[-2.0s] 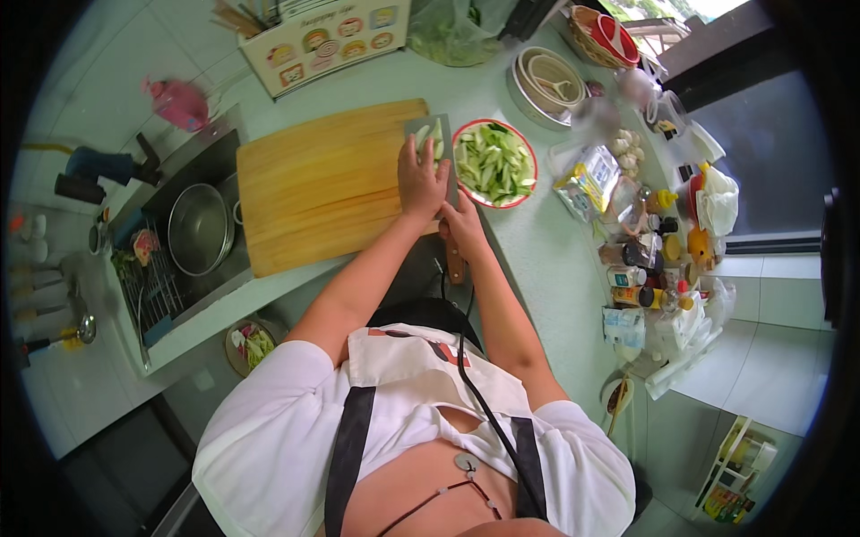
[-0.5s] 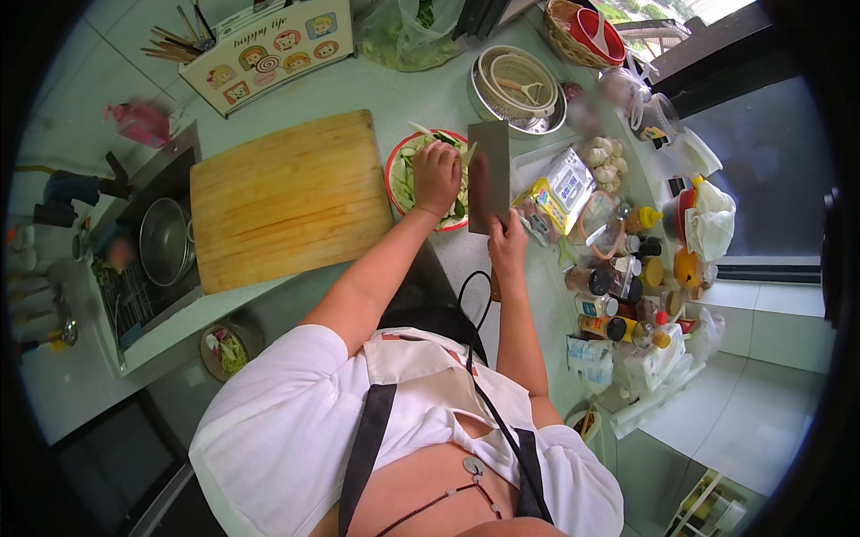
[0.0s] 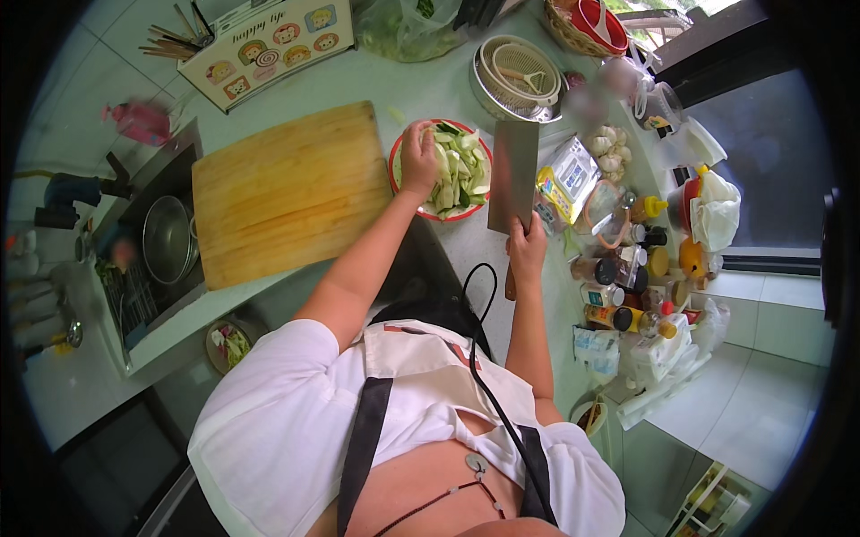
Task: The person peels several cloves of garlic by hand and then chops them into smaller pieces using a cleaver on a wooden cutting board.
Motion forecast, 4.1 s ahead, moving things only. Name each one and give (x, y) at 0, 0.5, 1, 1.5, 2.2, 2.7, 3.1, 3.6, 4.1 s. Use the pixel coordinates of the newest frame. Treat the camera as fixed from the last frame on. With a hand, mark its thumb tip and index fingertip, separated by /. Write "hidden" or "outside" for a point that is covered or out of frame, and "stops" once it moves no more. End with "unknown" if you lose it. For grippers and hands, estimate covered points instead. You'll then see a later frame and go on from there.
cleaver with wooden handle: (513, 185) (508, 194) (497, 251) (493, 277) (498, 255) stops
single green vegetable slice: (395, 114) (395, 114) (395, 114) (395, 114) (395, 114) (402, 101) (422, 105) hidden hidden
left hand: (427, 131)/(428, 125) (382, 135)/(385, 131) (377, 158)/(381, 154) (376, 154)/(380, 150) (384, 130)/(390, 117) (397, 122)/(402, 114) (423, 117)/(417, 112) (412, 167)/(403, 142) (420, 146)/(404, 132)
right hand: (515, 218)/(517, 213) (513, 224)/(512, 224) (509, 270)/(503, 284) (509, 297)/(499, 305) (504, 157)/(505, 154) (487, 145)/(499, 143) (492, 142)/(499, 141) (491, 179)/(493, 180) (470, 211)/(467, 210)

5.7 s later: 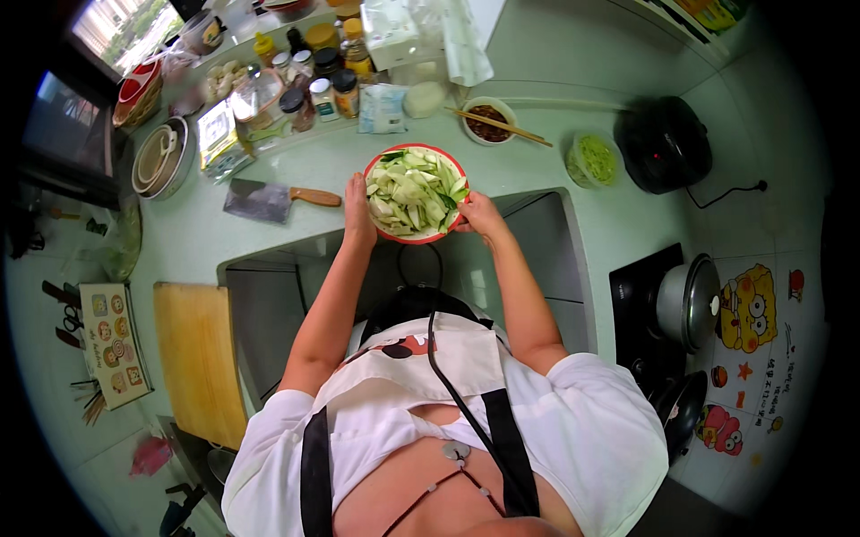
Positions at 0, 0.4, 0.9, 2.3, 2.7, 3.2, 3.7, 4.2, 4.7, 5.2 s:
red-rimmed bowl of sliced green vegetables: (415, 193) (442, 174) (433, 166) (436, 144) stops
partial garlic bulb: hidden hidden hidden hidden hidden hidden hidden hidden (245, 78) (216, 77)
left hand: (356, 174)/(366, 169) (387, 156)/(391, 154) (373, 171)/(377, 172) (198, 272)/(202, 264) (196, 265)/(200, 258) (195, 229)/(200, 224) (196, 186)/(198, 180) (206, 180)/(209, 175) (202, 198)/(205, 193) (193, 200)/(197, 195)
right hand: (456, 202)/(452, 200) (478, 184)/(473, 183) (473, 177)/(469, 167) (229, 198)/(231, 200) (234, 163)/(235, 161) (232, 100)/(236, 98) (231, 100)/(234, 97) (241, 78)/(245, 73) (241, 81)/(251, 72) (213, 83)/(220, 72)

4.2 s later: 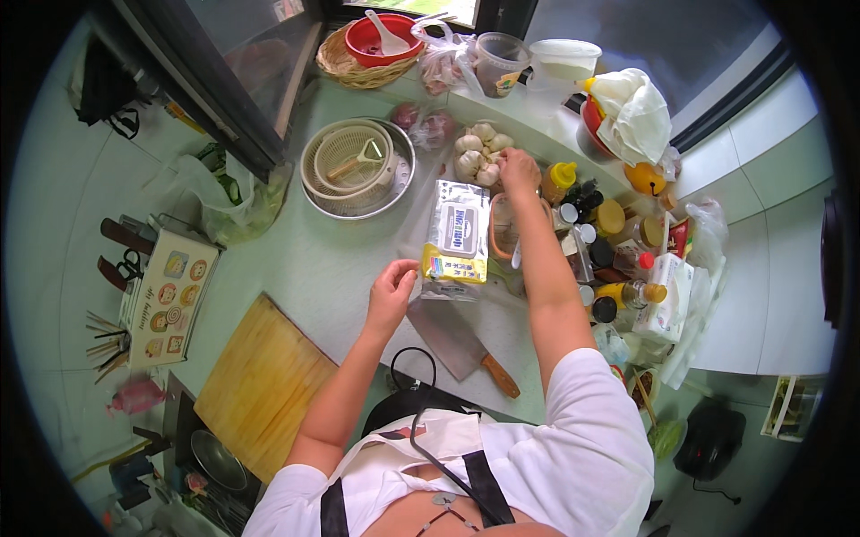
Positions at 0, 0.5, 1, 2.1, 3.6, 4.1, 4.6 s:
partial garlic bulb: hidden (497, 156) (493, 156) (252, 468) outside outside outside
left hand: (413, 273)/(416, 265) (395, 285)/(398, 277) (388, 288)/(391, 279) (260, 478)/(244, 468) outside outside outside
right hand: (498, 160)/(504, 157) (492, 158)/(504, 154) (488, 164)/(499, 151) (258, 470)/(253, 454) outside outside outside

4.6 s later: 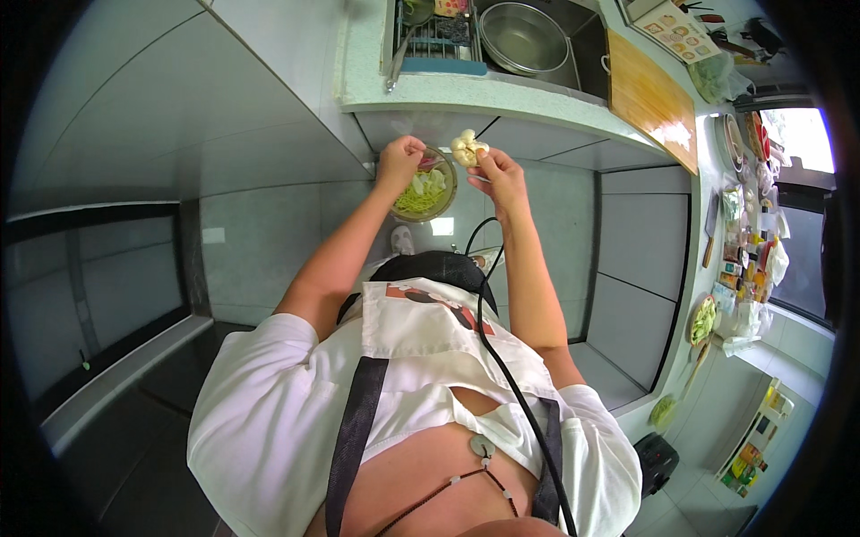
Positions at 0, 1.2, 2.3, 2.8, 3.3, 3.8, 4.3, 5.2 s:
partial garlic bulb: (468, 148) (482, 144) (445, 146) (446, 147) (446, 153) (451, 157) (449, 165) (462, 154)
left hand: (418, 152)/(421, 149) (422, 151)/(427, 147) (435, 151)/(429, 133) (429, 145)/(430, 129) (416, 133)/(428, 135) (413, 132)/(430, 130) (405, 127)/(420, 124) (448, 156)/(448, 139)
right hand: (481, 151)/(474, 152) (494, 149)/(489, 145) (443, 157)/(455, 132) (441, 156)/(452, 134) (449, 159)/(453, 139) (452, 166)/(459, 143) (452, 174)/(457, 152) (459, 167)/(474, 148)

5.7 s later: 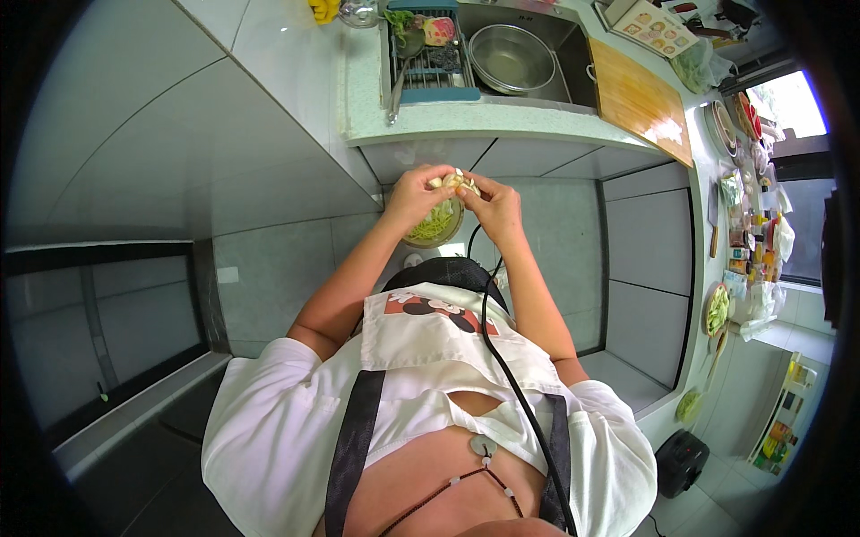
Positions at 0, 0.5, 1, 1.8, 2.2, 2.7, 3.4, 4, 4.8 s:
partial garlic bulb: (461, 181) (458, 185) (463, 189) (472, 196) (481, 195) (468, 194) (458, 189) (448, 207) (461, 211)
loose garlic cloves: (435, 181) (431, 187) (438, 188) (450, 190) (437, 192) (436, 202) (435, 186) (440, 187) (448, 187)
left hand: (452, 190)/(454, 175) (447, 194)/(448, 179) (464, 192)/(454, 179) (446, 177)/(461, 184) (427, 168)/(443, 174) (459, 194)/(459, 190) (455, 186)/(453, 176) (448, 193)/(450, 189) (441, 179)/(459, 185)
right hand: (460, 192)/(466, 176) (457, 192)/(458, 182) (477, 177)/(468, 188) (491, 180)/(477, 197) (499, 186)/(483, 188) (483, 186)/(474, 187) (473, 181)/(464, 188) (468, 194)/(457, 208) (483, 194)/(468, 202)

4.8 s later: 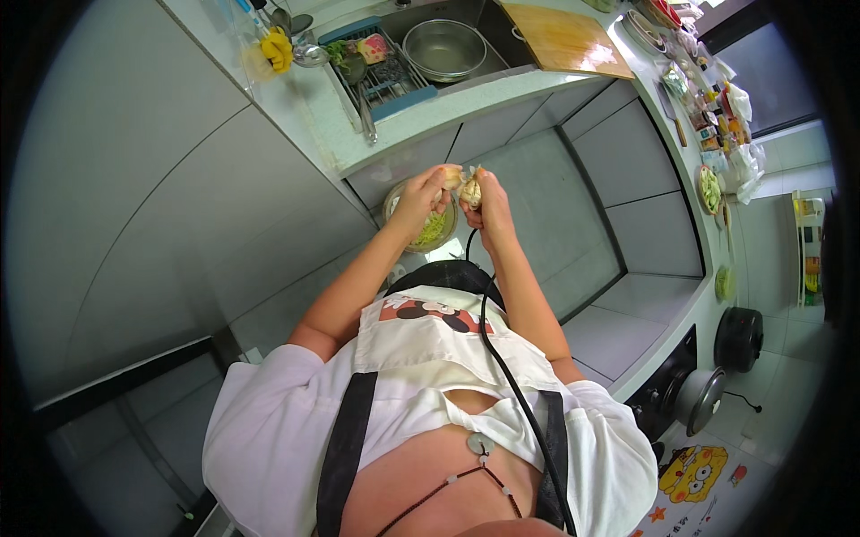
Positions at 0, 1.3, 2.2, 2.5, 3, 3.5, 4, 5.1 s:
loose garlic cloves: (450, 177) (440, 192) (437, 182) (438, 184) (439, 183) hidden hidden (439, 197)
left hand: (443, 172)/(458, 172) (450, 174)/(454, 173) (458, 183)/(458, 169) (461, 187)/(460, 173) (457, 183)/(456, 179) (455, 186)/(453, 178) (455, 180)/(452, 174) (449, 171)/(451, 173)
right hand: (484, 169)/(473, 182) (482, 161)/(464, 168) stops

